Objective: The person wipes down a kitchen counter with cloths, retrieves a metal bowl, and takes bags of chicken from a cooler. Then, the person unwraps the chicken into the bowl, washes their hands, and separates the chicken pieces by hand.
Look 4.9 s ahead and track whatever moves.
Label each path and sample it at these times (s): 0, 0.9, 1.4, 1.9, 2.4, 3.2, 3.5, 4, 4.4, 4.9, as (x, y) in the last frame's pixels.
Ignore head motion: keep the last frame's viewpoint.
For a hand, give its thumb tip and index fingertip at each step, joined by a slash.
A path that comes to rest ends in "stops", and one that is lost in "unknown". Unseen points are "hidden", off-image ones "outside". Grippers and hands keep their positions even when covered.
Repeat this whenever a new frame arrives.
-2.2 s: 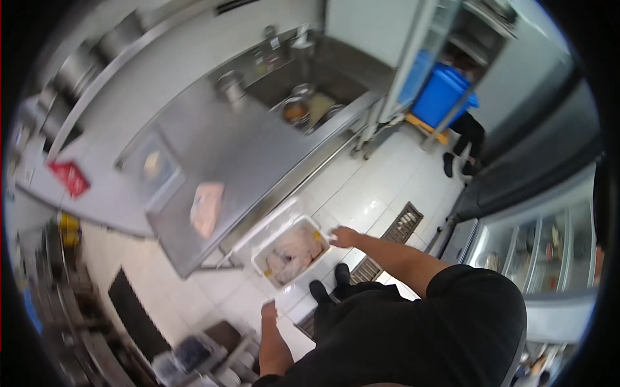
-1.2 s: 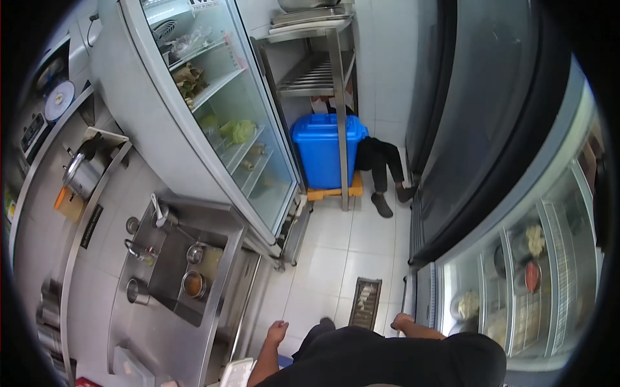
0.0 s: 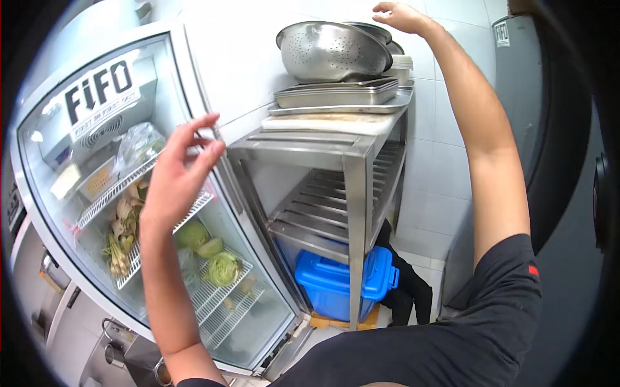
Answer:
large metal bowl: hidden hidden hidden hidden hidden outside (140, 374) outside outside outside
left hand: (223, 145)/(216, 121) (401, 126)/(378, 105) (398, 132)/(372, 110) (393, 129)/(372, 114) (282, 286)/(261, 270) outside outside unknown
right hand: (375, 20)/(374, 9) (383, 34)/(386, 28) (344, 66)/(346, 56) (349, 77)/(351, 67) (328, 98)/(329, 77) outside (136, 376)/(144, 378) outside outside unknown

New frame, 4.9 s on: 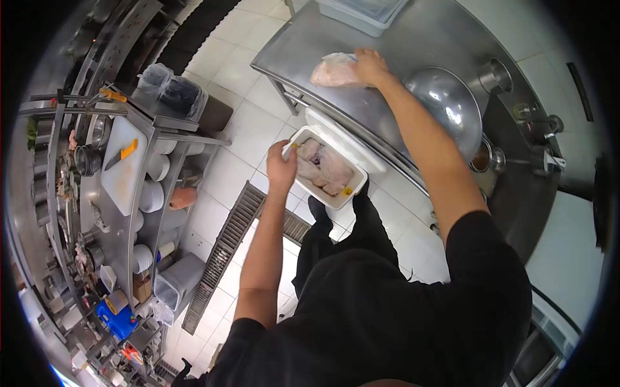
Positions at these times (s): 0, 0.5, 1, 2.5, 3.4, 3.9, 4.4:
small clear zip bag: (339, 71) (360, 72) (441, 65) (447, 93) (474, 101) (454, 100) (449, 100)
long raw chicken piece: (337, 73) (359, 80) (437, 74) (442, 99) (467, 108) (447, 109) (443, 110)
left hand: (293, 149)/(287, 142) (364, 57)/(360, 51) (459, 36)/(458, 38) (440, 54)/(433, 62) (497, 89)/(488, 84) (460, 73)/(457, 76) (447, 72)/(446, 77)
right hand: (354, 59)/(354, 52) (365, 53)/(364, 51) (452, 49)/(454, 37) (476, 73)/(468, 72) (481, 102)/(476, 98) (471, 107)/(472, 97) (469, 89)/(461, 82)

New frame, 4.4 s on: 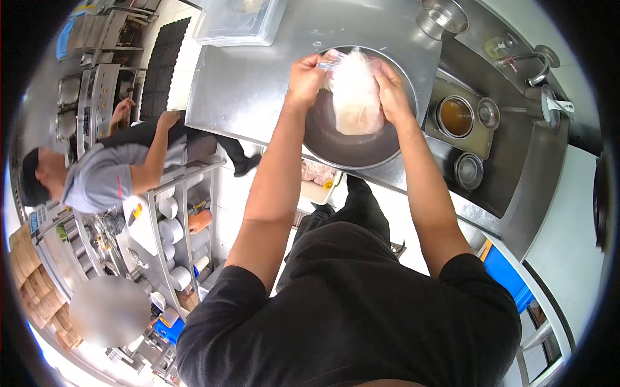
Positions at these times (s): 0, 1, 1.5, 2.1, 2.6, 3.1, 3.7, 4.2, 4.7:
small clear zip bag: (355, 89) (329, 57) (228, 93) (166, 147) hidden hidden hidden hidden hidden
large thin plastic bag: hidden hidden hidden (306, 160) (306, 160) (313, 156) (307, 156) (304, 168) (272, 197)
left hand: (331, 61)/(331, 69) (309, 44)/(314, 35) (222, 106)/(235, 99) (161, 145)/(166, 148) (260, 162)/(251, 153) (264, 164)/(261, 160) (264, 164)/(261, 160) (266, 165)/(260, 159) (277, 193)/(276, 187)
right hand: (372, 66)/(364, 58) (358, 55)/(352, 55) (240, 119)/(259, 84) (281, 187)/(289, 186) (313, 177)/(318, 177) (312, 164)/(327, 160) (303, 164)/(320, 157) (305, 179)/(315, 173) (282, 213)/(291, 208)

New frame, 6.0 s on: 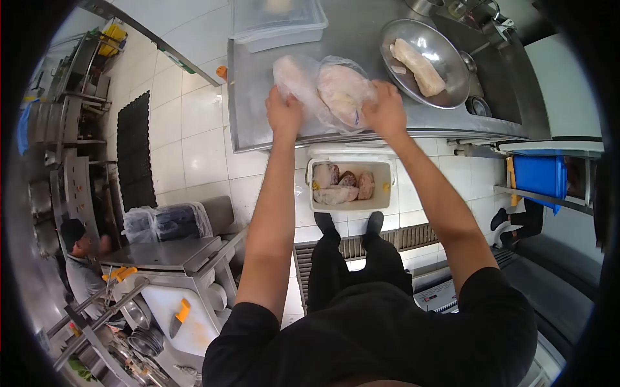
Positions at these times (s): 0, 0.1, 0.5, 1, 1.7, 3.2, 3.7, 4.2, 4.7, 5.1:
large thin plastic bag: (323, 92) (325, 91) (340, 86) (346, 86) (384, 90) stops
clear zip bag: (343, 93) (345, 90) (356, 83) (363, 88) (397, 85) (462, 53) (452, 57) (450, 70) (448, 64) (454, 58)
clump of raw chicken pieces: (343, 93) (345, 90) (356, 83) (360, 89) (403, 88) (479, 59) (466, 60) (459, 73) (458, 65) (464, 61)
sealed bag of raw chicken: (291, 77) (294, 78) (306, 83) stops
left hand: (293, 96)/(277, 85) (296, 98)/(279, 86) (332, 101)/(318, 77) (360, 115)/(352, 101) (397, 70)/(384, 67) (464, 36)/(465, 38) (464, 35)/(451, 32) (480, 63)/(463, 60) (461, 43)/(455, 40) (440, 29)/(436, 38)
right hand: (364, 100)/(375, 83) (353, 110)/(358, 95) (350, 106)/(351, 97) (385, 118)/(380, 99) (409, 84)/(405, 67) (469, 53)/(463, 44) (466, 50)/(455, 40) (448, 54)/(436, 46) (456, 54)/(442, 54) (475, 62)/(455, 62)

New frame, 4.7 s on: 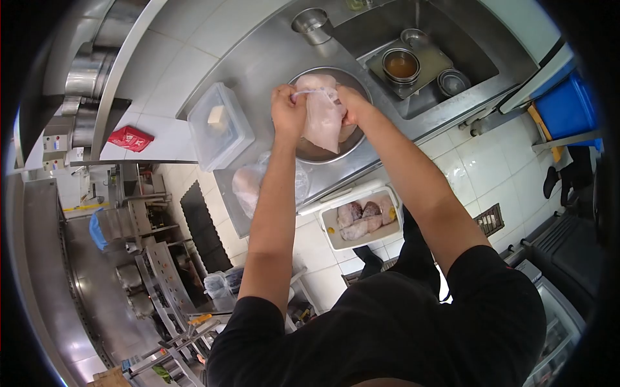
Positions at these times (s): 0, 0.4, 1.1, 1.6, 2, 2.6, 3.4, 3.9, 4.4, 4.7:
clear zip bag: (321, 112) (316, 107) (328, 100) (315, 96) (332, 105) (320, 106) (285, 106) (264, 104) (249, 135) (238, 222)
clump of raw chicken pieces: (321, 112) (318, 107) (330, 99) (335, 105) (338, 110) (323, 117) (323, 128) stops
left hand: (305, 91)/(297, 95) (292, 86)/(297, 97) (315, 91)/(319, 98) (318, 94)/(316, 100) (316, 94)/(312, 97) (302, 96)/(308, 98) (260, 107)/(269, 102) (258, 108)/(262, 100) (252, 140)/(256, 133) (243, 229)/(246, 220)
right hand: (333, 85)/(325, 95) (315, 107)/(321, 107) (334, 107)/(339, 91) (325, 100)/(327, 93) (318, 96)/(317, 93) (320, 83)/(311, 87) (239, 90)/(231, 101) (236, 82)/(224, 86) (279, 127)/(275, 118) (278, 176)/(275, 167)

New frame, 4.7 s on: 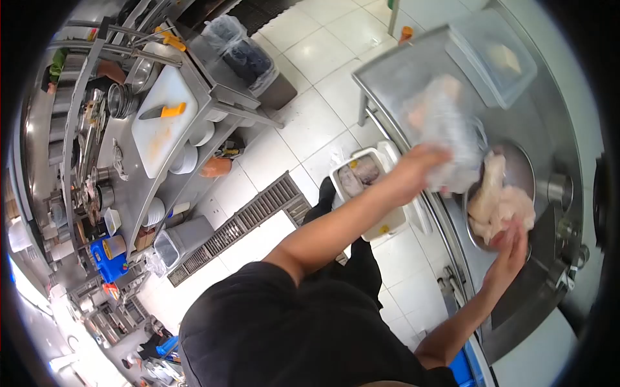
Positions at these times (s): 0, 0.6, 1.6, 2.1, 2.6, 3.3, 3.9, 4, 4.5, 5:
large thin plastic bag: (426, 111) (426, 111) (417, 124) (411, 132) (283, 83) hidden hidden hidden hidden hidden
clear zip bag: (451, 140) (257, 63) hidden hidden hidden hidden hidden hidden hidden hidden
sealed bag of raw chicken: (424, 104) (424, 104) (438, 142) (447, 174) (392, 240) (430, 201) (521, 244) (523, 246) (524, 259) (512, 247)
left hand: (446, 156)/(452, 154) (258, 49)/(258, 55) unknown
right hand: (509, 232)/(512, 219) (386, 197)/(388, 191) unknown

